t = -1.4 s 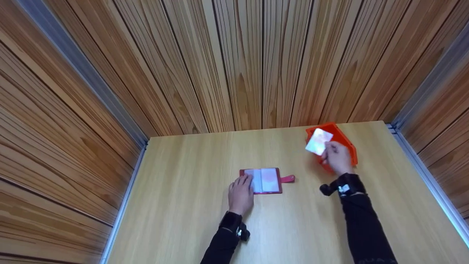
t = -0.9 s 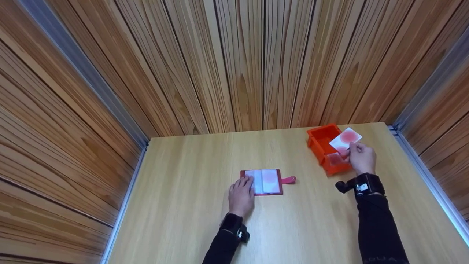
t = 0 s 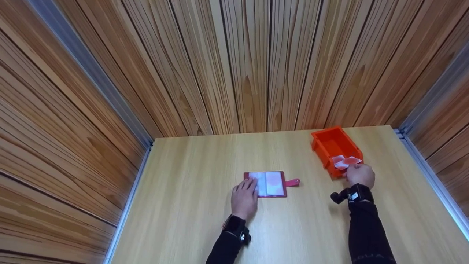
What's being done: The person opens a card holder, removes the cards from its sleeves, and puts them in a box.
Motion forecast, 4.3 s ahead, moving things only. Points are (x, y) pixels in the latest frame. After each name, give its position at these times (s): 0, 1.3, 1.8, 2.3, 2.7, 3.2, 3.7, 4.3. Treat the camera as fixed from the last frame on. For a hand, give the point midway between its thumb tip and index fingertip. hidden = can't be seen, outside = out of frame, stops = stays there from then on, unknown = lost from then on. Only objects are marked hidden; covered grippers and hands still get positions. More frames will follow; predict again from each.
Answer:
white card with red spots: (348, 163) (340, 160) stops
right hand: (353, 169) (346, 169) (348, 157) (292, 162) (278, 182) (278, 184) (284, 185) (280, 182)

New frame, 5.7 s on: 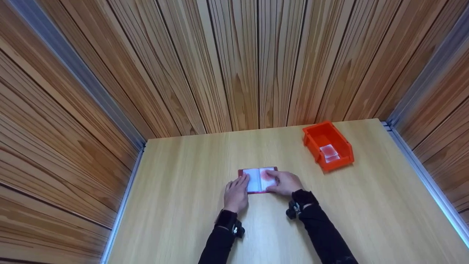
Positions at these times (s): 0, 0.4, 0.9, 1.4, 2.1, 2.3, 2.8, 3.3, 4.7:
white card with red spots: (267, 178) (267, 178) (267, 178) (267, 178) (268, 179) (268, 179) (268, 179) (268, 179) (252, 178)
left hand: (250, 182) (251, 181) (251, 181) (260, 181) (265, 177) (265, 178) (263, 179) (262, 175) (250, 177)

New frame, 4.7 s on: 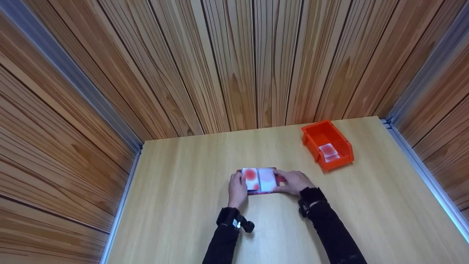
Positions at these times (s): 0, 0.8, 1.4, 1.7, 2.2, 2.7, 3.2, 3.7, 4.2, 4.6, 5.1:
white card with red spots: (251, 179) (252, 174) (264, 167) (264, 168) (275, 160) (301, 148) (330, 140) (337, 149) (333, 157) stops
left hand: (249, 179) (250, 174) (260, 168) (261, 170) (257, 179) (257, 182) stops
right hand: (277, 181) (277, 175) (272, 166) (273, 167) (284, 159) (310, 149) (341, 141) (345, 151) (341, 157) stops

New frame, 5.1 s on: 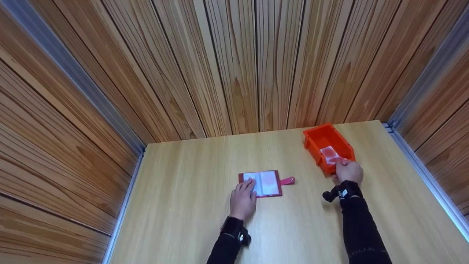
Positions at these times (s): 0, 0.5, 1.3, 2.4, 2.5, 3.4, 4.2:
left hand: (258, 187) (259, 187) (259, 187) (258, 187) (258, 186) (249, 177) (254, 184)
right hand: (340, 164) (331, 151) (274, 181) (276, 187) (277, 187) (263, 184) (262, 184)

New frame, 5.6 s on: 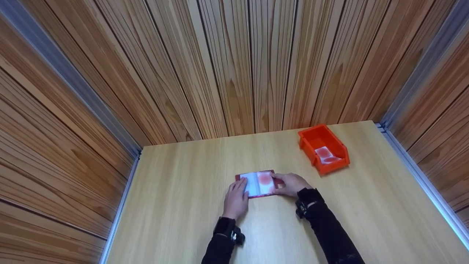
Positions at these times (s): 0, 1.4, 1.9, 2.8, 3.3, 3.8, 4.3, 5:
white card with red spots: (265, 183) (266, 181) (262, 182) (244, 184) (244, 181) (251, 172) (257, 169) (259, 169)
left hand: (250, 185) (262, 186) (259, 185) (240, 188) (241, 185) (247, 177) (254, 174) (255, 174)
right hand: (275, 183) (276, 183) (275, 183) (275, 184) (275, 183) (275, 183) (275, 183) (279, 171)

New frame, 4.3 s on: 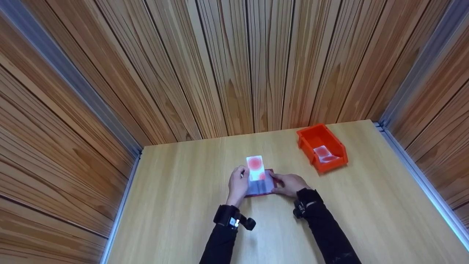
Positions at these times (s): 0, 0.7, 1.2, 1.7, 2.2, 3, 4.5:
white card with red spots: (256, 168) (258, 168) (260, 171) (264, 167) (297, 144) (332, 141) (330, 156)
left hand: (252, 172) (254, 172) (258, 176) (256, 179) (256, 187) stops
right hand: (274, 182) (278, 170) (271, 175) (275, 170) (305, 150) (336, 150) (331, 162)

